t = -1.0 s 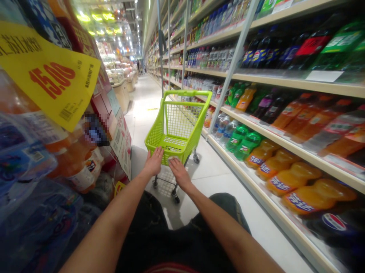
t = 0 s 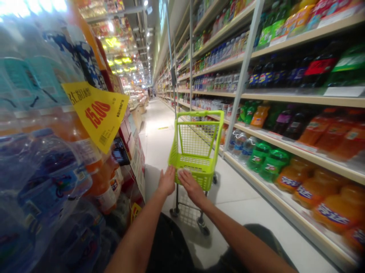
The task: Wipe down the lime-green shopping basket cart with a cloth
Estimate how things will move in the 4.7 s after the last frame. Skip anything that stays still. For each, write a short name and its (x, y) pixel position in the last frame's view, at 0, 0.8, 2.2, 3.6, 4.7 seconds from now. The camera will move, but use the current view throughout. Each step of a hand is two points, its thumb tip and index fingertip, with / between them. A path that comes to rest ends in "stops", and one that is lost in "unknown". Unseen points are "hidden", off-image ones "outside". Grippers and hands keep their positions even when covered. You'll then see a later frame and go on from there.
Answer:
small white cloth: (182, 173) (176, 174) (192, 175) (209, 163) (205, 174)
left hand: (170, 182)/(174, 168) (165, 193)/(167, 177) (181, 192)/(183, 177) (176, 178)/(178, 164) (182, 191)/(183, 173)
right hand: (186, 184)/(177, 177) (178, 182)/(173, 179) (196, 186)/(188, 181) (212, 171)/(204, 164) (210, 179)/(200, 171)

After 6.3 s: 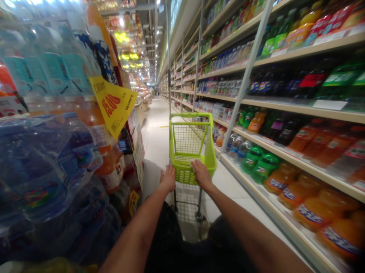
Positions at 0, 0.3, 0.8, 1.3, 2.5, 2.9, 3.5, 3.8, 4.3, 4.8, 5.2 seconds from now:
small white cloth: (194, 163) (179, 163) (181, 163) (190, 162) (191, 163) (210, 163) (211, 164) (196, 164) (191, 163) (198, 163) (196, 160)
left hand: (173, 184)/(175, 168) (175, 182)/(176, 166) (176, 180)/(177, 168) (179, 179)/(180, 167) (183, 181)/(185, 172) (184, 180)/(186, 170) (188, 182)/(192, 169) (182, 179)/(185, 167) (176, 180)/(180, 166) (175, 179)/(178, 165) (175, 176)/(177, 162)
right hand: (194, 168)/(189, 163) (178, 168)/(174, 163) (182, 169)/(178, 164) (191, 169)/(185, 164) (194, 171)/(187, 165) (209, 171)/(203, 165) (209, 172)/(203, 166) (198, 172)/(192, 167) (192, 171)/(187, 166) (200, 171)/(194, 165) (197, 167)/(192, 162)

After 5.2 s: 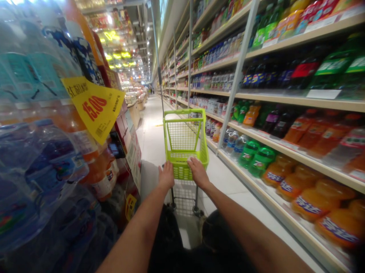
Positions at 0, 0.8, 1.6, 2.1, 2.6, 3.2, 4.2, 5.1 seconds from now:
lime-green shopping basket cart: (185, 150) (185, 151) (184, 151) (185, 151) (185, 151) (186, 149) (189, 145) (195, 145)
small white cloth: (191, 160) (185, 162) (185, 161) (180, 162) (181, 162) (183, 161) (170, 153) (195, 156)
left hand: (170, 178)/(171, 163) (171, 180)/(171, 164) (170, 179)/(171, 164) (172, 179)/(172, 164) (172, 178)/(172, 163) (171, 178)/(174, 164) (165, 170)/(169, 160) (176, 166)/(179, 155)
right hand: (192, 167)/(187, 162) (186, 169)/(180, 164) (187, 168)/(182, 163) (182, 168)/(177, 163) unknown

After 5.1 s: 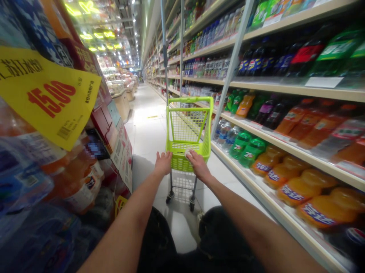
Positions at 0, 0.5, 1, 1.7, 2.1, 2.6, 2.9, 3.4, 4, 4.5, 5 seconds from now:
small white cloth: (189, 153) (203, 149) (176, 156) (180, 154) (186, 163) (192, 168) (200, 158) (205, 158) (199, 155) (184, 159) (176, 163)
left hand: (168, 165)/(172, 152) (166, 166)/(170, 153) (162, 168)/(168, 155) (165, 174)/(169, 158) (173, 176)/(177, 162) (181, 177)/(185, 163) (184, 176)/(189, 162) (189, 175)/(194, 161) (183, 174)/(187, 161) (175, 174)/(179, 161) (166, 176)/(169, 162)
right hand: (192, 160)/(186, 155) (204, 159)/(198, 152) (179, 166)/(172, 160) (183, 167)/(175, 160) (189, 174)/(181, 167) (194, 176)/(187, 169) (201, 168)/(194, 160) (208, 170)/(201, 162) (201, 168)/(194, 160) (189, 170)/(181, 164) (178, 171)/(172, 166)

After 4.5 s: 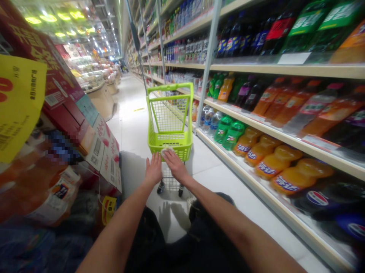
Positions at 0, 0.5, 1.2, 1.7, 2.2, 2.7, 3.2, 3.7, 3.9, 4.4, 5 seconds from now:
lime-green shopping basket cart: (170, 130) (170, 132) (169, 132) (170, 131) (170, 131) (169, 131) (167, 136) (165, 137) (164, 136) (165, 135) (161, 137)
small white cloth: (165, 152) (158, 157) (159, 149) (171, 153) (180, 155) (183, 143) (187, 146) (178, 153) (178, 153) (184, 150) (191, 147)
left hand: (157, 169)/(161, 156) (149, 173)/(152, 158) (148, 169)/(151, 154) (159, 169)/(163, 155) (165, 168)/(169, 154) (158, 159)/(159, 147) (163, 167)/(163, 153) (162, 171)/(163, 156) (157, 167)/(159, 154) (162, 166)/(164, 155) (173, 175)/(176, 158)
right hand: (171, 163)/(162, 158) (161, 166)/(154, 161) (162, 160)/(155, 154) (175, 163)/(167, 157) (184, 165)/(176, 159) (184, 152)/(179, 145) (190, 154)/(183, 147) (184, 159)/(175, 151) (183, 161)/(174, 151) (190, 156)/(181, 148) (195, 153)/(187, 145)

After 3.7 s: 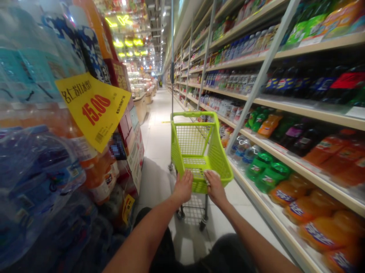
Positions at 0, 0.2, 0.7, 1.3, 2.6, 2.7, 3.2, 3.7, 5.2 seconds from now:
lime-green shopping basket cart: (198, 158) (198, 157) (198, 156) (194, 157) (188, 150) (187, 149) (188, 149) (188, 149) (191, 151)
small white cloth: (207, 177) (207, 176) (214, 175) (222, 175) (219, 170) (220, 169) (213, 181) (210, 179) (223, 166)
left hand: (189, 189)/(192, 174) (185, 183)/(189, 172) (190, 184)/(194, 175) (199, 196)/(205, 181) (202, 176)/(210, 168) (202, 176)/(210, 167) (190, 193)/(195, 181) (191, 189)/(196, 175) (182, 183)/(187, 170)
right hand: (212, 185)/(205, 173) (211, 186)/(203, 174) (219, 184)/(211, 173) (225, 182)/(218, 172) (223, 183)/(217, 170) (224, 183)/(218, 170) (215, 195)/(209, 182) (214, 190)/(206, 181) (227, 177)/(221, 167)

